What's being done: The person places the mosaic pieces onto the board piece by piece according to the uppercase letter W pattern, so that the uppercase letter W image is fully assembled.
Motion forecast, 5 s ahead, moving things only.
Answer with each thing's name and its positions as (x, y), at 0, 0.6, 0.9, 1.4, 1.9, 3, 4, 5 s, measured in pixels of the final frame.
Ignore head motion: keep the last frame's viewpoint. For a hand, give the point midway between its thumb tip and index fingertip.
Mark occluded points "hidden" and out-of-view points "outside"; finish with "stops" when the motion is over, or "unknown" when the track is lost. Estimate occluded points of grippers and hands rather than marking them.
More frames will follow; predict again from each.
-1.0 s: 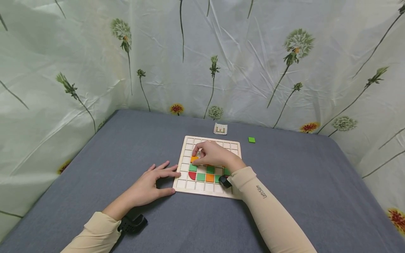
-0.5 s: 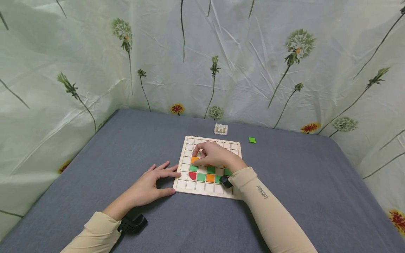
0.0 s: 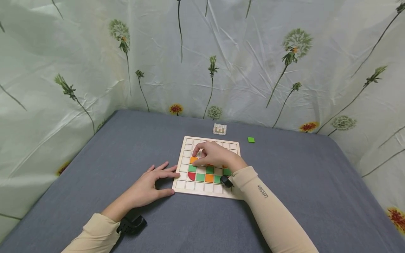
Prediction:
right hand: (191, 162) (206, 155) (218, 151) (235, 146) (248, 144) (252, 146) stops

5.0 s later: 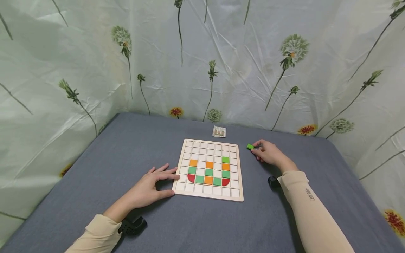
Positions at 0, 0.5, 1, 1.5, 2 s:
lime green square tile: (250, 147) (240, 145) (210, 151) (199, 154) (195, 155)
right hand: (251, 149) (240, 147) (211, 153) (198, 156) (196, 158)

